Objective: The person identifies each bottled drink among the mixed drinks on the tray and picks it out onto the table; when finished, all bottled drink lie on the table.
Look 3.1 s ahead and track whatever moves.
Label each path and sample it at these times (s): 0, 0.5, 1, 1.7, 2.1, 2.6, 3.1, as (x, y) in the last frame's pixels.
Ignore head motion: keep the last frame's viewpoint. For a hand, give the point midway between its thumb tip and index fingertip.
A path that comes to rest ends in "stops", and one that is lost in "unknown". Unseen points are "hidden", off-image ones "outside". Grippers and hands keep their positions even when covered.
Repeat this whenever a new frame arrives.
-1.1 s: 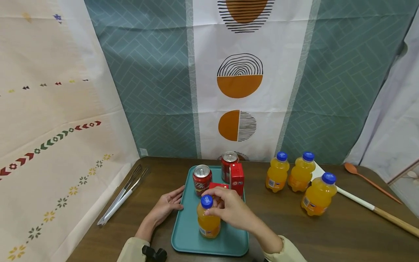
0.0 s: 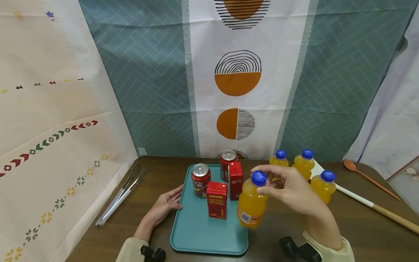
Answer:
orange drink bottle with blue cap: (253, 202) (271, 193) (281, 193) (287, 192) (286, 196) stops
right hand: (252, 181) (275, 172) (284, 173) (290, 174) (287, 179) stops

